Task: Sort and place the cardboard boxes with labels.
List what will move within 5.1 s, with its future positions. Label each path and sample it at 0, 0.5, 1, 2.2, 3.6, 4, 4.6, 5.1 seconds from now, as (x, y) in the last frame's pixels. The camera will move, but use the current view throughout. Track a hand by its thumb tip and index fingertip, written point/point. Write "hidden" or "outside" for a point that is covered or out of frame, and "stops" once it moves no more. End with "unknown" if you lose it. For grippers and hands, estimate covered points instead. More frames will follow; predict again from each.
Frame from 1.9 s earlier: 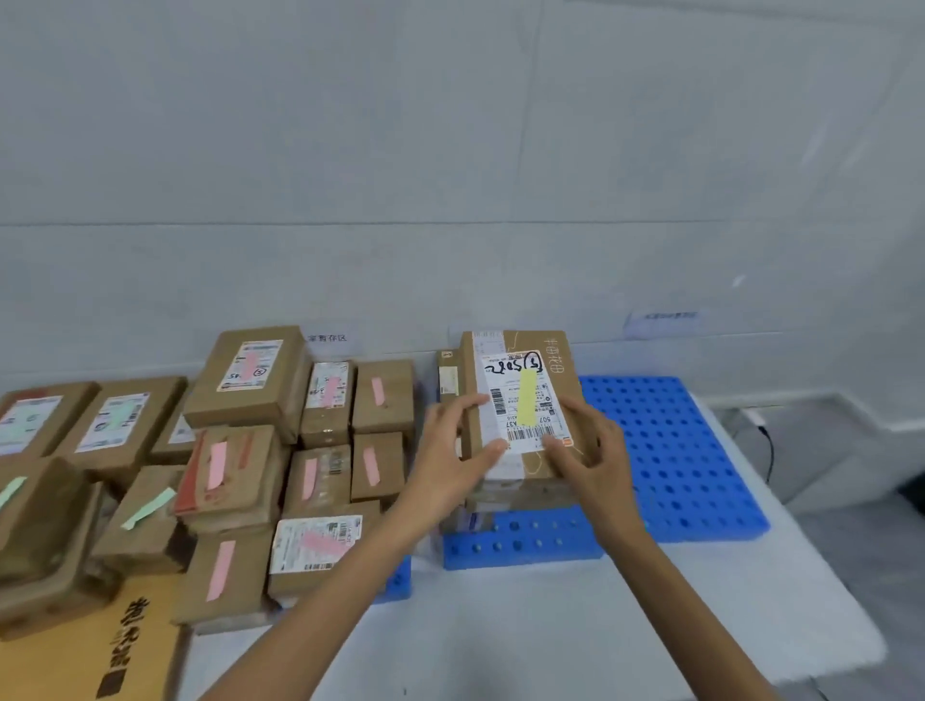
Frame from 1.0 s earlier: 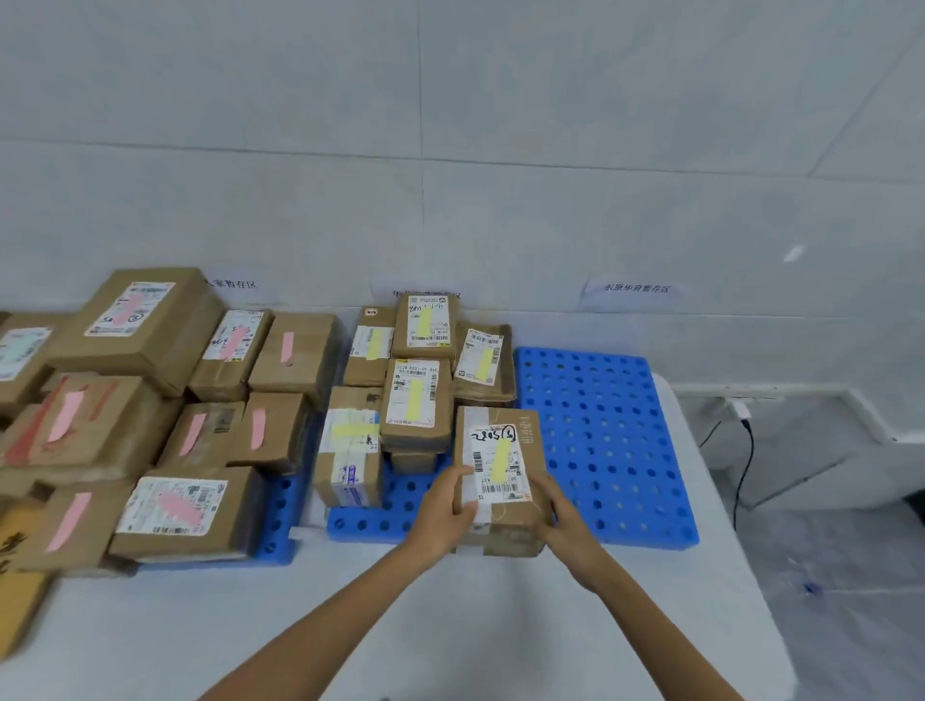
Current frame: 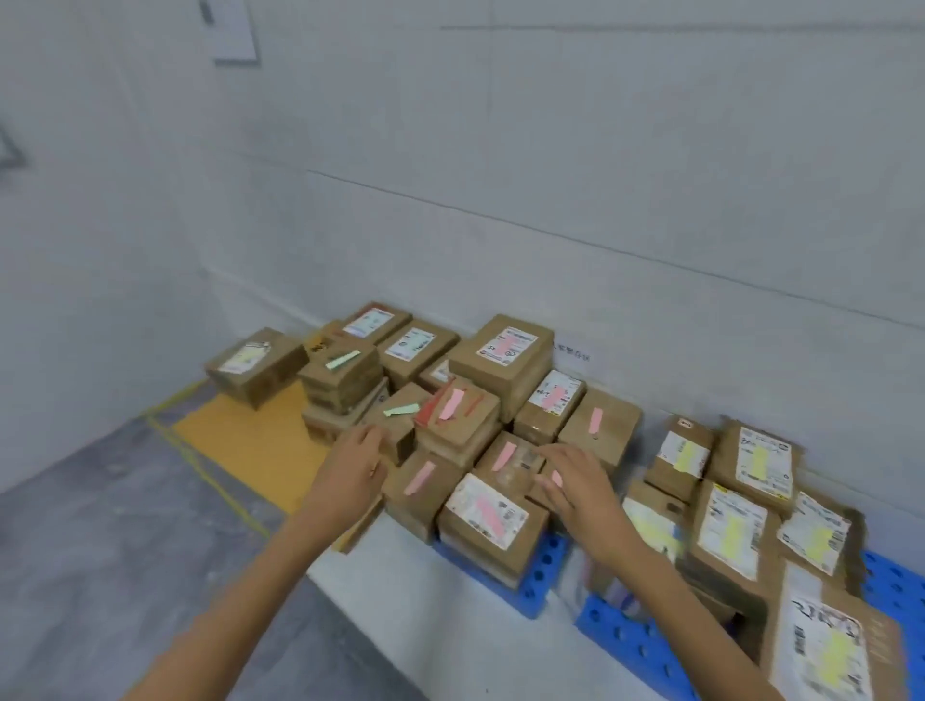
large cardboard box with yellow tag marked 7-66: (256, 366) (256, 366) (256, 366) (257, 307) (637, 407) (765, 427) (765, 448) (747, 440)
left hand: (382, 456)/(389, 433) (163, 437)/(170, 418) (147, 382)/(155, 370) (229, 290)/(229, 275) (586, 366)/(604, 343) (724, 402)/(734, 376) (731, 424)/(727, 397) (528, 357)/(539, 339)
right hand: (531, 471)/(530, 457) (285, 426)/(285, 423) (243, 375)/(240, 378) (255, 294)/(264, 281) (646, 431)/(672, 391) (824, 434)/(830, 414) (829, 454)/(836, 439) (600, 367)/(582, 360)

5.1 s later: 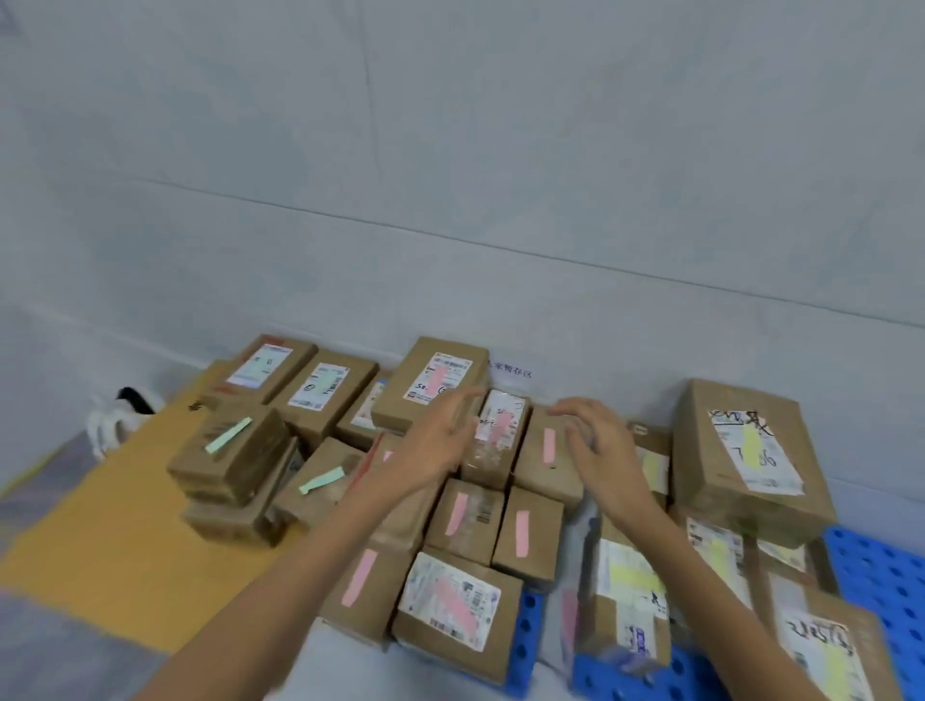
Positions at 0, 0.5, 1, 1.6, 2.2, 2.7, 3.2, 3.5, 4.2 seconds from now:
small cardboard box with green tag: (228, 449) (227, 449) (227, 421) (569, 493) outside outside (911, 559) (896, 546) (918, 557)
left hand: (474, 418)/(483, 390) (184, 421)/(176, 407) (185, 413)/(165, 405) (557, 515)/(521, 461) outside outside (906, 575)/(885, 551) (869, 557)/(833, 528) (885, 659)/(846, 617)
right hand: (566, 424)/(543, 416) (234, 442)/(227, 428) (205, 430)/(212, 400) (596, 529)/(605, 479) outside outside outside outside outside

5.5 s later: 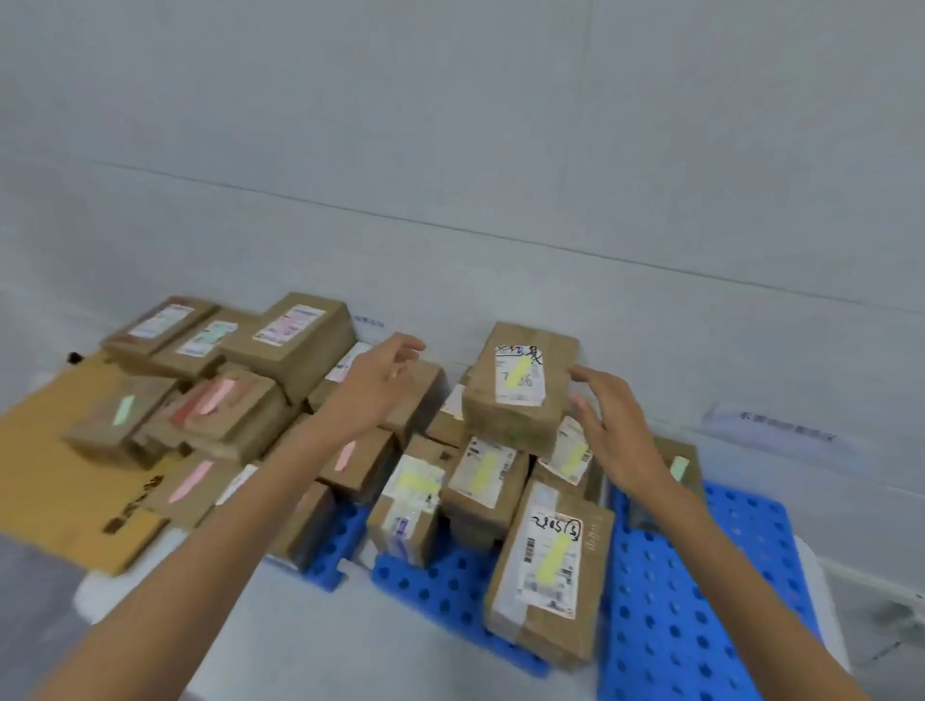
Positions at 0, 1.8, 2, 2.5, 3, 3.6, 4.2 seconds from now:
red-printed cardboard box with green tag: (121, 419) (133, 420) (119, 415) (66, 301) (257, 342) (577, 515) (684, 595)
left hand: (408, 367)/(425, 349) (58, 418)/(78, 400) (57, 420)/(77, 397) outside (170, 340)/(167, 306) (486, 496)/(506, 453) (677, 598)/(654, 556)
right hand: (568, 390)/(565, 370) (120, 409)/(135, 391) (91, 400)/(105, 387) (31, 308)/(41, 286) (200, 372)/(199, 343) (620, 584)/(580, 527) (752, 632)/(726, 596)

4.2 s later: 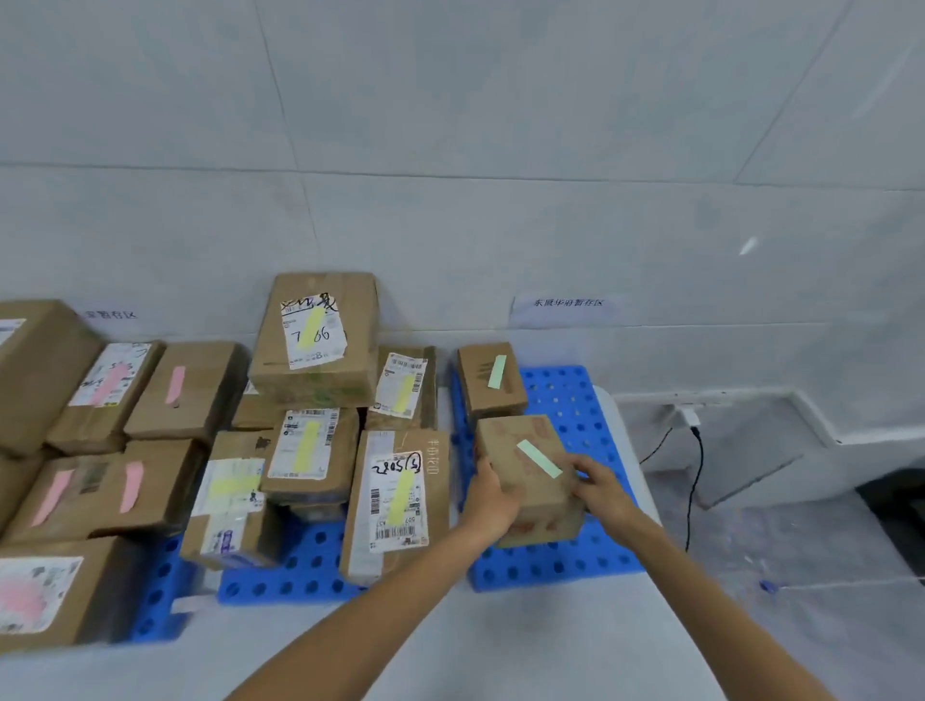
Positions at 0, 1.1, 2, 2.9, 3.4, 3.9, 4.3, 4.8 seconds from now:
red-printed cardboard box with green tag: (528, 474) (509, 449) stops
cardboard box with barcode and green tag: outside outside outside outside outside outside (73, 540) (432, 542)
left hand: (518, 483)/(496, 455) outside/(22, 469) outside outside outside outside (11, 550)/(19, 500) (382, 523)/(377, 518)
right hand: (576, 482)/(553, 463) (224, 454)/(183, 453) outside outside outside outside (71, 624)/(64, 559) (477, 579)/(455, 557)

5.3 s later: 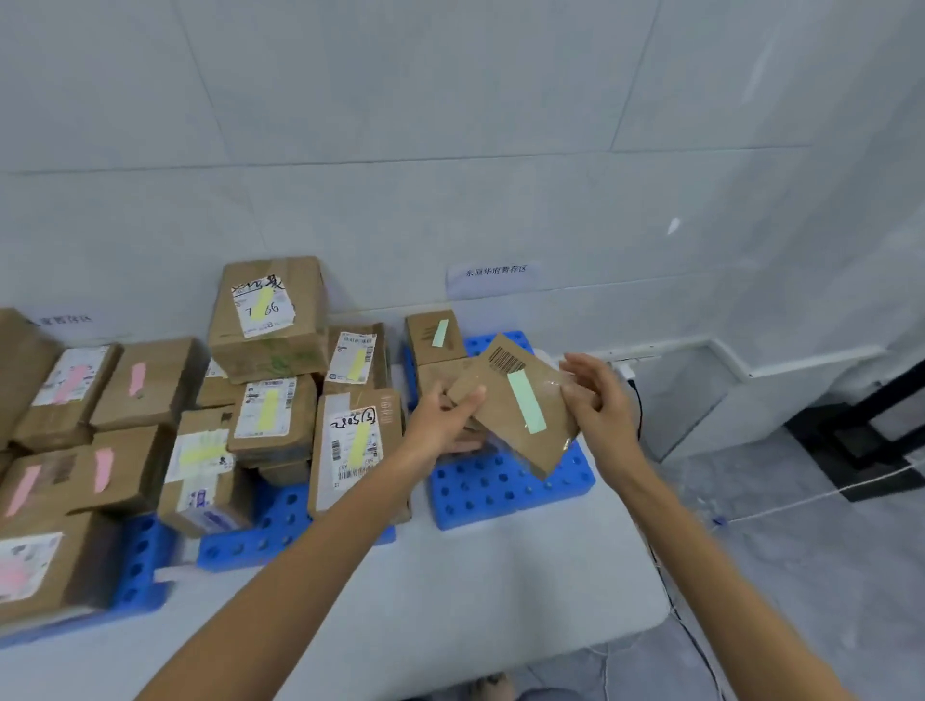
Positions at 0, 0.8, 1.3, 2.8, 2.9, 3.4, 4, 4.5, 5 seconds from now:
cardboard box with barcode and green tag: (517, 403) (484, 474) stops
cardboard box with white label and green tag: outside outside outside outside outside outside outside outside (251, 314)
left hand: (485, 389)/(466, 385) (456, 502)/(447, 501) (421, 475)/(426, 470) outside outside outside outside outside (217, 334)/(228, 294)
right hand: (562, 387)/(563, 361) (528, 479)/(520, 457) (490, 429)/(472, 418) outside outside outside outside outside (327, 357)/(328, 324)

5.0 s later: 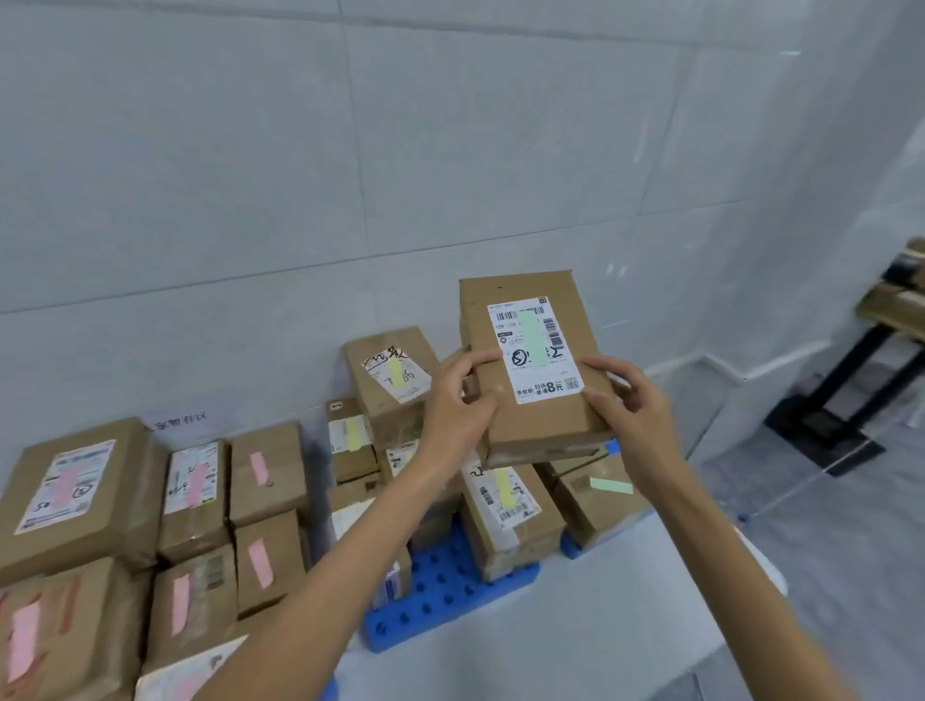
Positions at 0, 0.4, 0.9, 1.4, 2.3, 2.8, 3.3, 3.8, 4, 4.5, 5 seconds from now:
cardboard box with white label and green tag: (533, 361) (641, 334) (604, 382) (568, 381) (553, 373) stops
cardboard box with red tape, white label and green tag: outside outside outside outside outside outside outside outside outside outside (13, 446)
left hand: (499, 383)/(503, 350) (627, 356)/(628, 331) (600, 387)/(593, 372) (564, 405)/(527, 385) (11, 647)/(33, 628) outside outside outside outside outside outside
right hand: (586, 387)/(586, 361) (684, 341)/(680, 322) (637, 383)/(626, 365) (613, 390)/(594, 365) (292, 479)/(276, 496) (1, 689)/outside outside outside outside outside outside

